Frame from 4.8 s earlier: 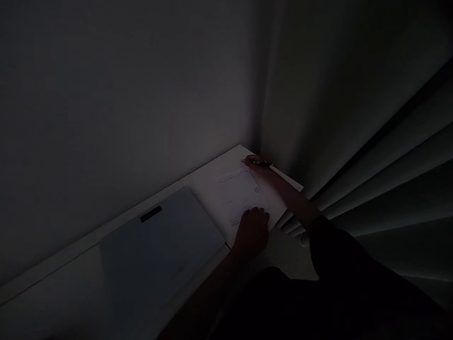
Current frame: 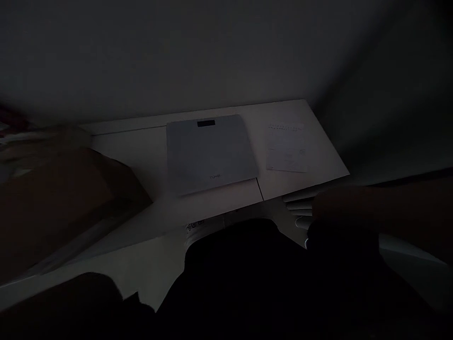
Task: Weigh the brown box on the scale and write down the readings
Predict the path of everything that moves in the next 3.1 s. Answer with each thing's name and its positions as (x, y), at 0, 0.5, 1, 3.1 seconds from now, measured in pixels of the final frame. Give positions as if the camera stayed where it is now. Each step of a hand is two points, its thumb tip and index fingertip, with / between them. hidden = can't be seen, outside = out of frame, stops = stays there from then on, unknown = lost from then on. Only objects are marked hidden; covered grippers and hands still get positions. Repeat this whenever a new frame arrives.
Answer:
brown cardboard box: (60, 208) (60, 208) hidden (139, 136)
black pen: hidden (310, 147) (302, 158) (297, 158)

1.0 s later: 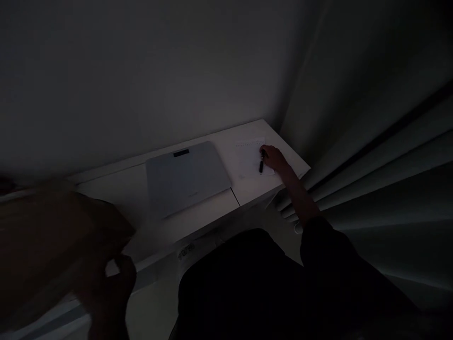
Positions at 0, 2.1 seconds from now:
black pen: (262, 162) (247, 161)
right hand: (266, 157)/(260, 154) (170, 159)/(170, 151)

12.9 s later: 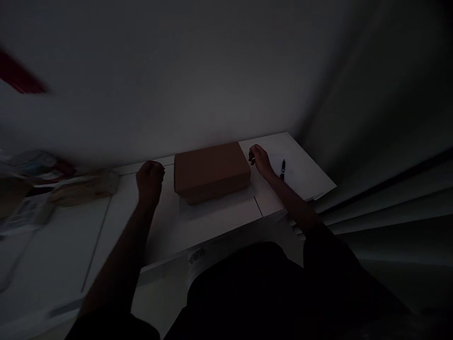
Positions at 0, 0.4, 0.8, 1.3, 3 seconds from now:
brown cardboard box: (212, 171) (212, 171) (212, 171) (210, 171) (74, 237)
left hand: (161, 167)/(162, 171) (164, 177)/(164, 171) (170, 186)/(173, 171) (172, 187)/(173, 172) (12, 285)/outside
right hand: (251, 144)/(250, 154) (253, 151)/(244, 151) (248, 160)/(238, 154) (249, 161)/(239, 153) (124, 212)/(128, 187)

